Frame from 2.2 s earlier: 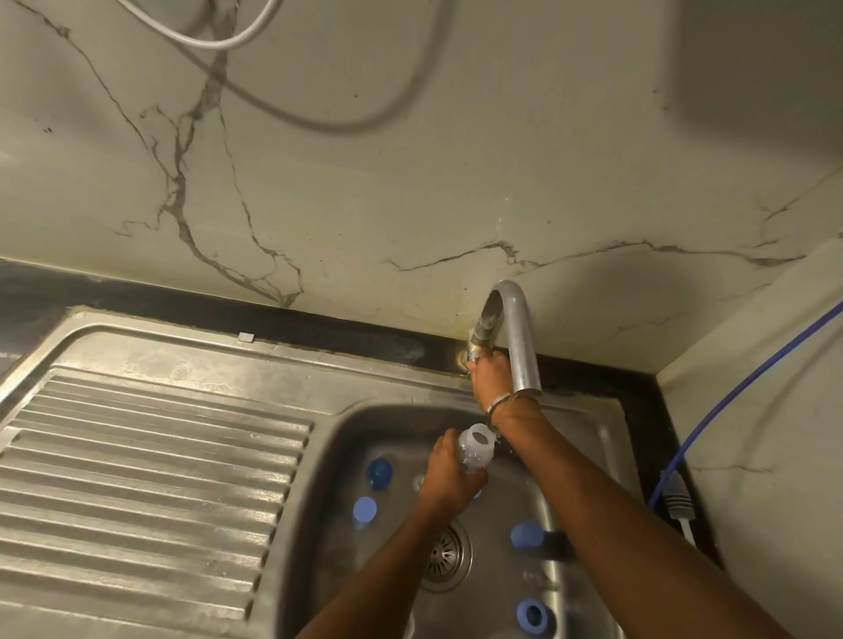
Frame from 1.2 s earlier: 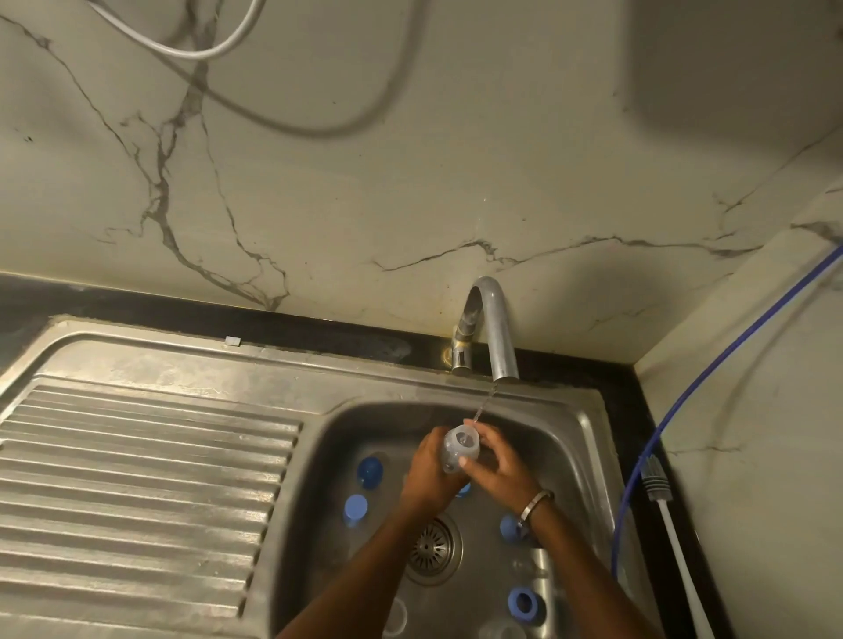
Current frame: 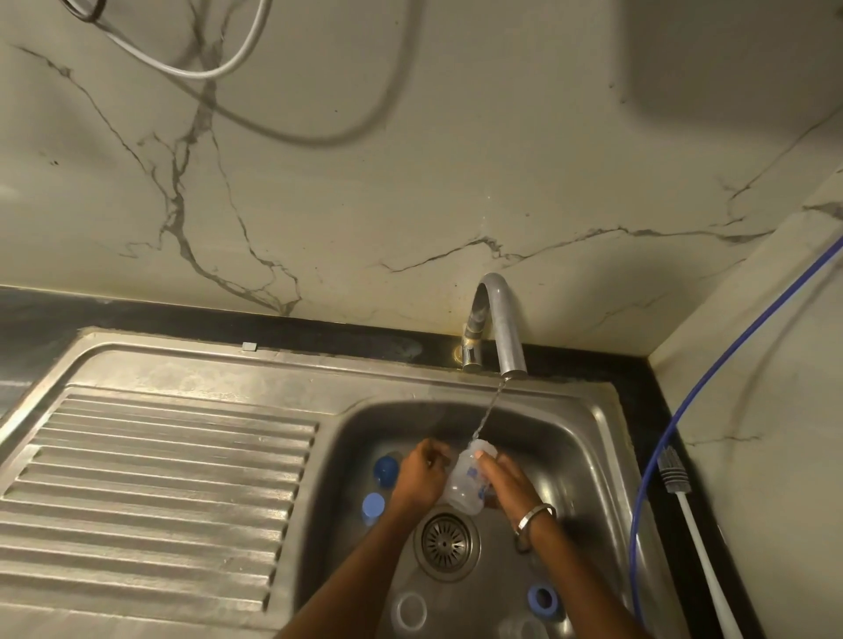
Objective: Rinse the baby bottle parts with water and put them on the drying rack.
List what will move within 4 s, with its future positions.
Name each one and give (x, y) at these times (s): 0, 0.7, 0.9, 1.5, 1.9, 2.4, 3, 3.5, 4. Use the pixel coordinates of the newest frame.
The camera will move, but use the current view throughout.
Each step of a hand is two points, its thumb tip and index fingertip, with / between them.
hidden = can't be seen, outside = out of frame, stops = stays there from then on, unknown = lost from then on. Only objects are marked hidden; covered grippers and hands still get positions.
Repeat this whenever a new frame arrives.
clear baby bottle: (470, 477) (465, 456) (467, 448) (464, 478) (477, 508) (458, 514) (431, 445) (316, 392) (252, 389)
light blue bottle collar ring: (473, 479) (473, 479) (473, 479) (473, 479) (473, 479) (473, 479) (473, 479) (473, 479) (468, 458)
left hand: (442, 460)/(448, 453) (434, 454)/(442, 455) (433, 453)/(443, 454) (428, 453)/(435, 452) (428, 462)/(434, 460) (455, 471)/(456, 487) (444, 472)/(436, 431) (347, 403)/(317, 372) (282, 389)/(249, 346)
right hand: (475, 455)/(471, 450) (460, 461)/(472, 432) (464, 453)/(479, 424) (474, 448)/(458, 460) (475, 482)/(460, 502) (464, 480)/(453, 496) (479, 452)/(466, 446) (486, 493)/(486, 491) (472, 498)/(491, 468)

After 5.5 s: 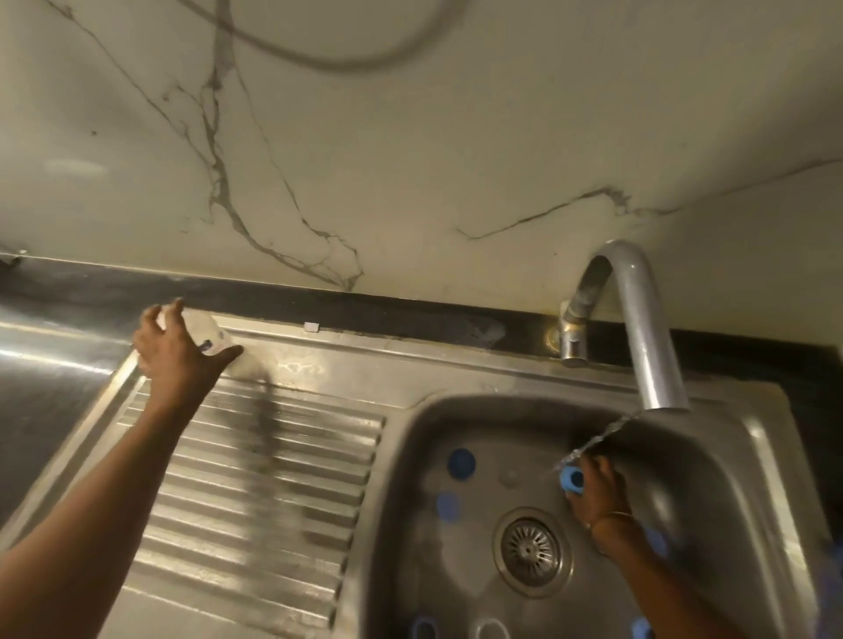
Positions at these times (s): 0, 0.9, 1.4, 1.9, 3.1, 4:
light blue bottle collar ring: (573, 480) (570, 472) (575, 477) (570, 469) (581, 455) (585, 458)
left hand: (238, 347)/(183, 305) (549, 478)/(554, 471) (571, 469)/(573, 463) (557, 467)/(562, 460) (492, 487)/(502, 475) (529, 493)/(523, 470)
right hand: (567, 496)/(575, 458) (557, 485)/(567, 450) (593, 454)/(556, 477) (572, 465)/(562, 446) (564, 463)/(576, 448) (560, 476)/(582, 439)

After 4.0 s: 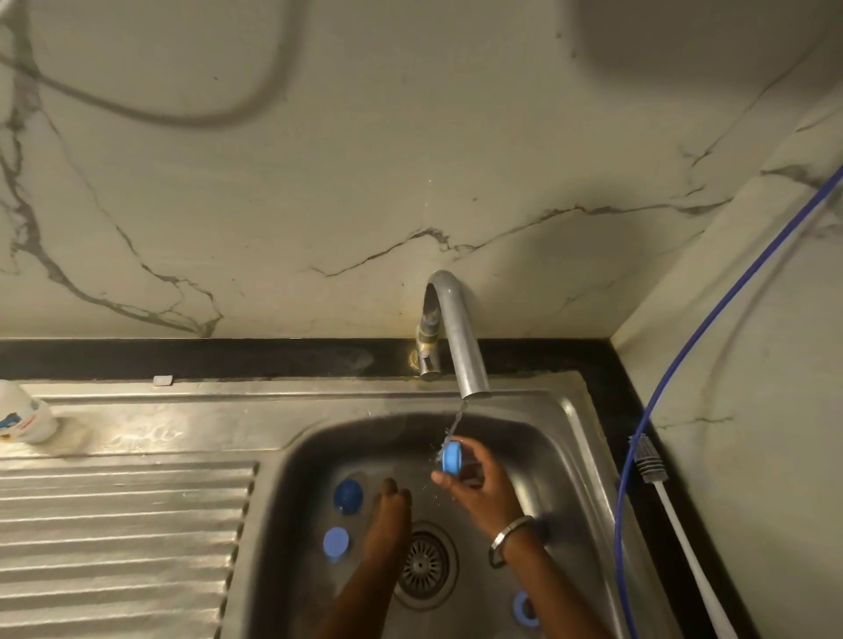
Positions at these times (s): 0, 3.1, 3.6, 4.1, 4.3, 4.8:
light blue bottle collar ring: (452, 458) (97, 426) stops
clear silicone bottle nipple: hidden hidden (412, 521) (428, 498) (440, 485) (443, 458)

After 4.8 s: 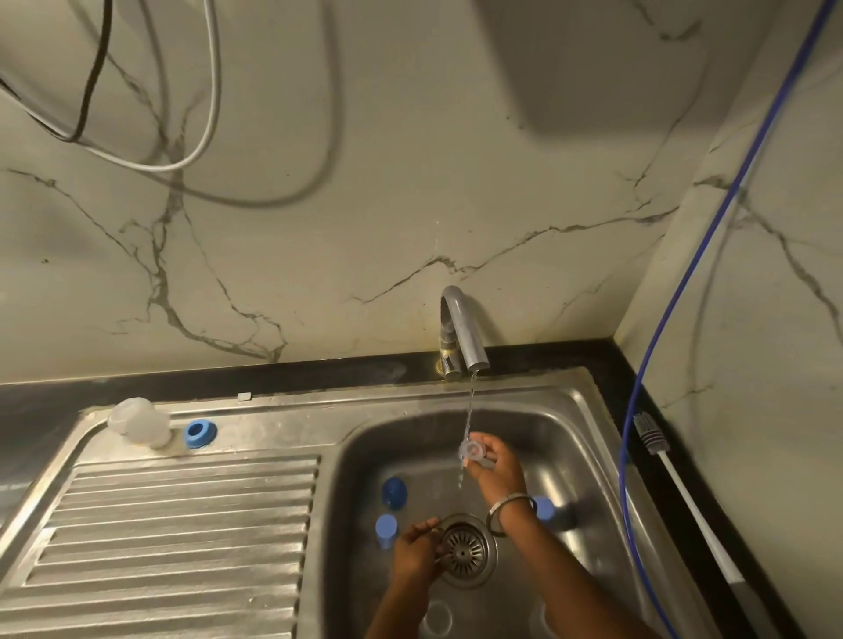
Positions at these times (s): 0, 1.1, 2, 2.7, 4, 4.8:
clear silicone bottle nipple: (472, 451) (470, 444) (469, 441) (464, 451) (428, 484) (291, 457)
left hand: (433, 541)/(442, 529) (428, 536)/(436, 522) (424, 538)/(432, 525) (427, 541)/(437, 529) (396, 496)/(400, 485) (256, 504)/(234, 478)
right hand: (464, 458)/(468, 438) (458, 450)/(467, 433) (461, 449)/(462, 437) (457, 457)/(458, 445) (418, 497)/(418, 484) (280, 463)/(279, 453)

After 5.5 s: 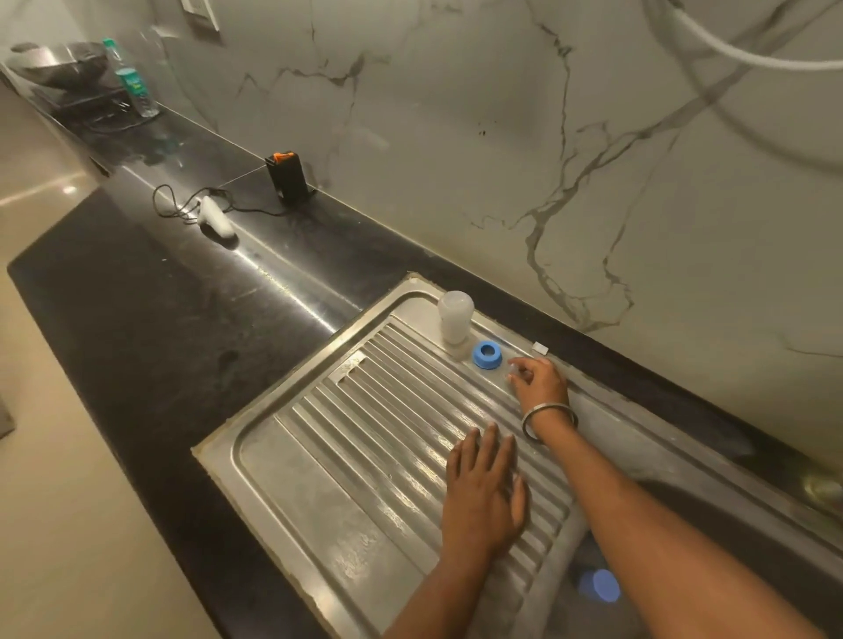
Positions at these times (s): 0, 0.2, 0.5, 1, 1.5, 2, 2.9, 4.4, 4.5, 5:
dark blue domed bottle cap: (618, 549) (618, 549) (618, 549) (618, 549) (618, 549) (615, 558) (795, 616) (831, 635) (820, 634) (828, 633)
left hand: (526, 483)/(511, 444) (524, 481)/(510, 440) (522, 474)/(509, 430) (523, 477)/(509, 434) (522, 480)/(512, 437) (524, 482)/(511, 438) (535, 484)/(519, 457) (599, 502)/(598, 481) (598, 503)/(597, 482) (586, 501)/(590, 482)
right hand: (513, 372)/(509, 364) (511, 373)/(515, 363) (524, 392)/(528, 373) (581, 453)/(573, 442) (632, 579)/(638, 558) (624, 567)/(614, 547) (769, 621)/(819, 609) (800, 636)/outside stops

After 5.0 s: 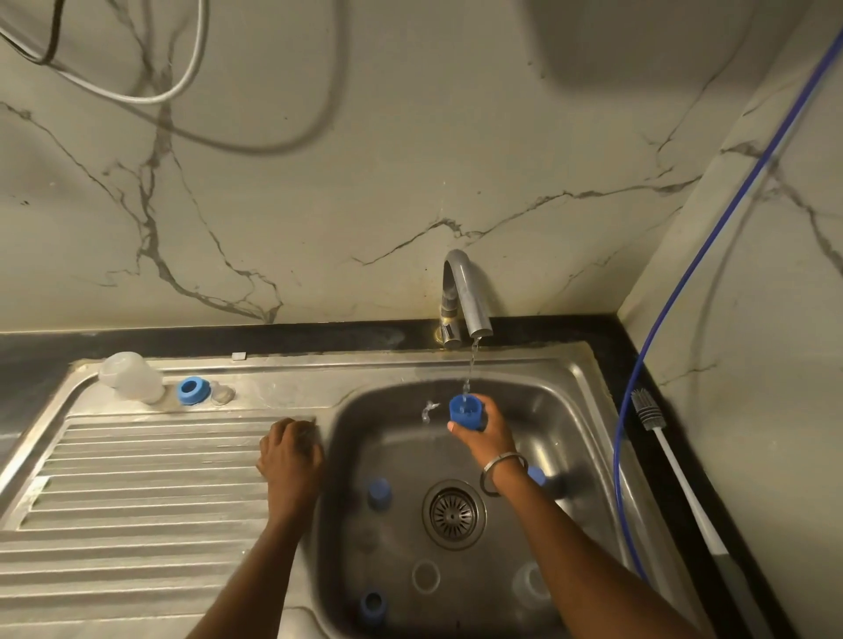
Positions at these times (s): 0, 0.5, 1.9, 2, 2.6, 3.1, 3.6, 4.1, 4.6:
dark blue domed bottle cap: (468, 411) (471, 413) (453, 419) (449, 419) (400, 427) (299, 397) (239, 387) (247, 384) (246, 388)
left hand: (313, 445)/(310, 429) (311, 448)/(311, 432) (288, 459)/(292, 445) (289, 458)/(292, 444) (287, 457)/(290, 443) (283, 459)/(287, 445) (280, 458)/(283, 438) (281, 457)/(284, 441) (311, 438)/(311, 428)
right hand: (450, 424)/(464, 398) (473, 403)/(456, 418) (439, 432)/(458, 407) (435, 438)/(455, 407) (391, 445)/(398, 413) (296, 418)/(301, 384) (242, 401)/(239, 371) (250, 397)/(251, 362) (307, 400)/(308, 379)

